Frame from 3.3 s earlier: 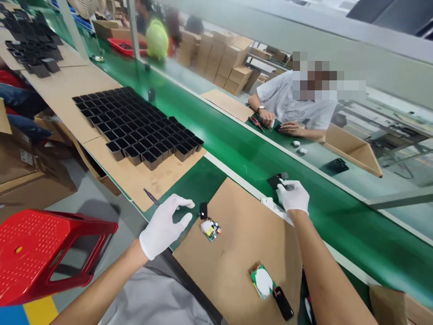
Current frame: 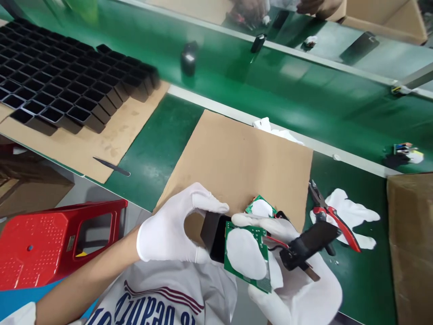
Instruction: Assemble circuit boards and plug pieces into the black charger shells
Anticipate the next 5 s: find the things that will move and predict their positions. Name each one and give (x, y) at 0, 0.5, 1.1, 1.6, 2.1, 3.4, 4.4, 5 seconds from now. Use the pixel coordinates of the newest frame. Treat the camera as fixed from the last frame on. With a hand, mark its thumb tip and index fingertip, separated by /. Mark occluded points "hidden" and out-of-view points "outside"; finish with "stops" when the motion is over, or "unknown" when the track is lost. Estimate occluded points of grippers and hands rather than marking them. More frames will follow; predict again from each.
green circuit board with black plug piece: (247, 254) (234, 252) (227, 244) (222, 236) (218, 233) (207, 221) (204, 208) (206, 229)
black charger shell: (215, 236) (211, 235) (209, 233) (208, 228) (205, 226) (208, 221) (205, 208) (206, 223)
left hand: (214, 258)/(228, 210) (212, 255)/(228, 214) (214, 255)/(224, 214) (218, 258)/(221, 210) (216, 255)/(220, 210) (217, 250)/(218, 200) (208, 219)/(209, 187) (207, 240)/(218, 210)
right hand: (264, 249)/(263, 215) (227, 274)/(247, 229) (219, 258)/(236, 220) (217, 253)/(233, 216) (214, 250)/(224, 215) (213, 241)/(238, 229) unknown

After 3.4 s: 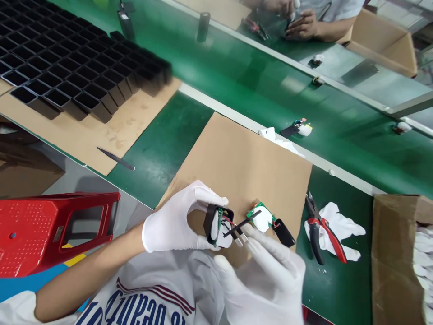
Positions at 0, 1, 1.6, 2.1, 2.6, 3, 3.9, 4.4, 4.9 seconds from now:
green circuit board with black plug piece: (219, 226) (214, 212) (218, 232) (220, 233) (246, 261) (235, 254) (222, 242) stops
black charger shell: (214, 224) (210, 211) (210, 225) (210, 228) stops
left hand: (221, 254)/(226, 205) (212, 222)/(217, 190) (209, 243)/(224, 214) (214, 246)/(226, 217) (210, 244)/(219, 204) (206, 243)/(222, 209) (207, 247)/(221, 211) (205, 244)/(221, 211) (209, 248)/(222, 211)

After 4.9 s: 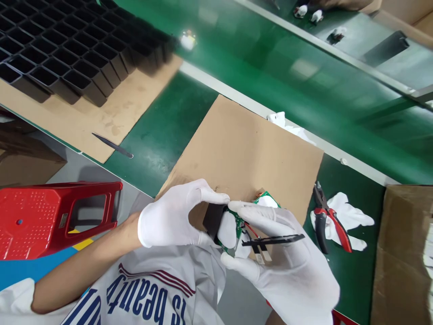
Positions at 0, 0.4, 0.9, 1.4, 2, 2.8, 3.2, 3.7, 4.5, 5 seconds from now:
green circuit board with black plug piece: (229, 230) (225, 226) (231, 223) (227, 210) (228, 206) (225, 205) (224, 206) (225, 208) hidden hidden
black charger shell: (214, 221) (217, 222) (226, 222) (222, 209) (221, 206) (219, 206) (219, 206) (219, 208) (249, 217) (240, 208)
left hand: (213, 237)/(227, 200) (217, 244)/(232, 205) (231, 241)/(242, 202) (223, 223)/(229, 191) (215, 205)/(219, 200) (216, 207)/(219, 195) (218, 209)/(219, 196) (217, 208)/(219, 200) (255, 240)/(258, 194) (245, 230)/(240, 185)
right hand: (218, 255)/(237, 209) (209, 245)/(230, 204) unknown

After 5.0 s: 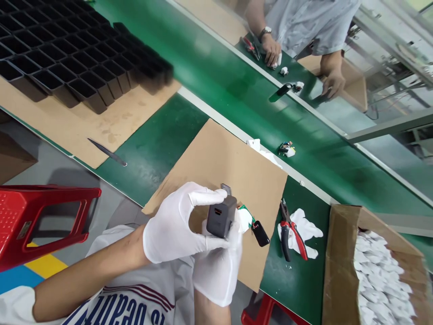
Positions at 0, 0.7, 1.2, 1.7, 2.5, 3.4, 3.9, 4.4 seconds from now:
green circuit board with black plug piece: hidden (258, 228) hidden hidden (215, 212) (208, 209) (220, 207) hidden
black charger shell: (221, 217) (242, 220) (236, 220) (232, 221) (212, 210) (206, 208) (213, 206) (269, 174)
left hand: (225, 235)/(223, 197) (189, 200)/(197, 185) (177, 186)/(187, 176) (180, 190)/(190, 181) (203, 207)/(204, 204) (198, 206)/(204, 205) (201, 214)/(212, 197) (198, 194)/(202, 187)
right hand: (227, 227)/(230, 201) (234, 230)/(250, 221) unknown

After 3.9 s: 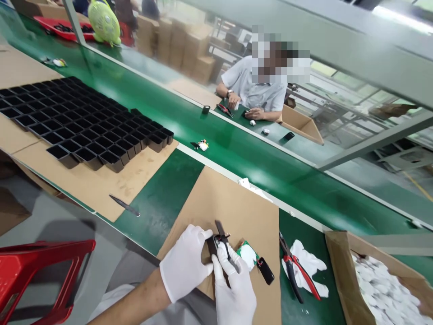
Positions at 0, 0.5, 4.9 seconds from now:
black charger shell: (215, 246) (256, 212) (172, 139)
left hand: (205, 257)/(213, 238) (201, 237)/(203, 229) (163, 137)/(163, 136)
right hand: (219, 260)/(219, 244) (257, 222)/(250, 211) unknown

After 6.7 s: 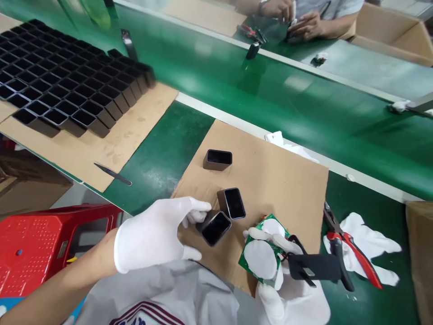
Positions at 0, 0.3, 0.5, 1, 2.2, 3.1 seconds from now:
black charger shell: (214, 227) (219, 238) (218, 244) (216, 252) (215, 256) (213, 252)
green circuit board with black plug piece: (260, 259) (267, 270) (272, 280) (240, 276) (234, 273) (226, 264)
left hand: (196, 249)/(207, 205) (212, 256)/(220, 218) (214, 258)/(222, 226) (212, 273)/(228, 233) (211, 272)/(230, 237) (219, 281)/(224, 232)

